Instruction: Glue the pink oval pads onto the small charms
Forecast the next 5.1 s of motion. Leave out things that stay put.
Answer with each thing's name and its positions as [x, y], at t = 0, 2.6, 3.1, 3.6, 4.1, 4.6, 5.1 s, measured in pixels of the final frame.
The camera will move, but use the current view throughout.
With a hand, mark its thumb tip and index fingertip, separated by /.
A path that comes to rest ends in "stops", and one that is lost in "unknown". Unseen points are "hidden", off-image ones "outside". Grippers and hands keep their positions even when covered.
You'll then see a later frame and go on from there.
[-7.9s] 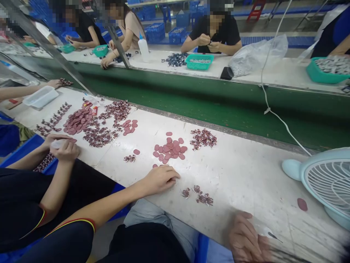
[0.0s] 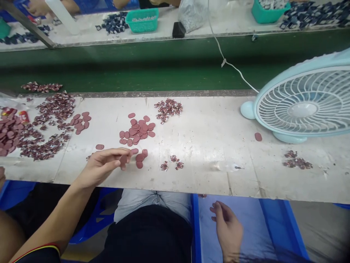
clear glue bottle with needle tip: [225, 167] hidden [245, 172] [221, 164] stops
pink oval pad: [124, 159] [172, 188] [171, 184] [156, 175] [161, 180] [171, 191] [171, 190]
small red and silver charm: [179, 165] [179, 165] [179, 165] [178, 166] [186, 177] [173, 189] [172, 185]
left hand: [125, 161]/[129, 156] [162, 186]/[181, 188] [162, 183]/[178, 176] [152, 178]/[162, 169] [156, 183]/[166, 174] [168, 199]/[172, 192] [169, 195]/[170, 193]

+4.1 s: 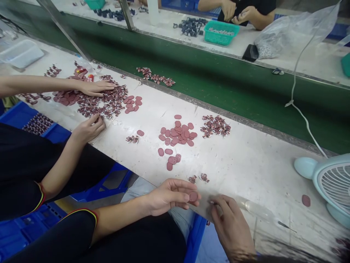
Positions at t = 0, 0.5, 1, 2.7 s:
pink oval pad: [192, 196] [202, 214] [204, 214] hidden
small red and silver charm: [211, 202] [213, 217] [214, 214] hidden
left hand: [192, 199]/[196, 190] [202, 224]/[199, 213] [205, 220]/[198, 214] [174, 161]/[172, 159]
right hand: [213, 205]/[209, 202] [204, 213]/[205, 212] [205, 209]/[206, 213] unknown

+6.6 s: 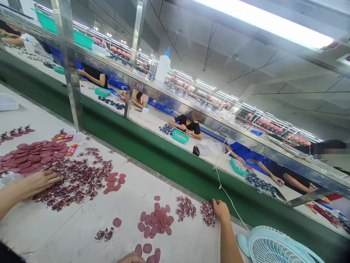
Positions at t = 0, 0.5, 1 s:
bunch of red and silver charms: [208, 213] [205, 215] [211, 221]
right hand: [212, 197]/[215, 200] [197, 196]/[199, 196] unknown

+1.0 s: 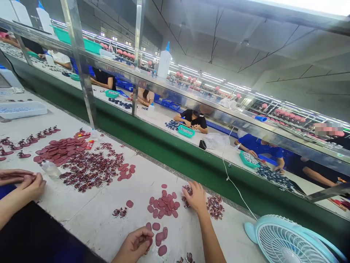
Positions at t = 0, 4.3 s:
left hand: [153, 241]/[153, 238] outside

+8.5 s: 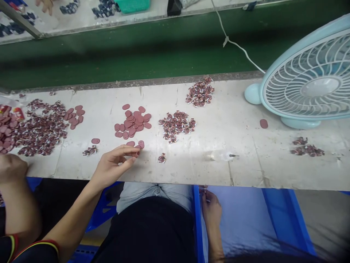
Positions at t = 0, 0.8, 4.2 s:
pink oval pad: [136, 151] [137, 151] [142, 168]
left hand: [137, 156]/[140, 151] [136, 155]/[136, 150] [138, 170]/[145, 163]
right hand: [201, 191]/[204, 192] [197, 194]/[196, 197] [164, 165]/[172, 161]

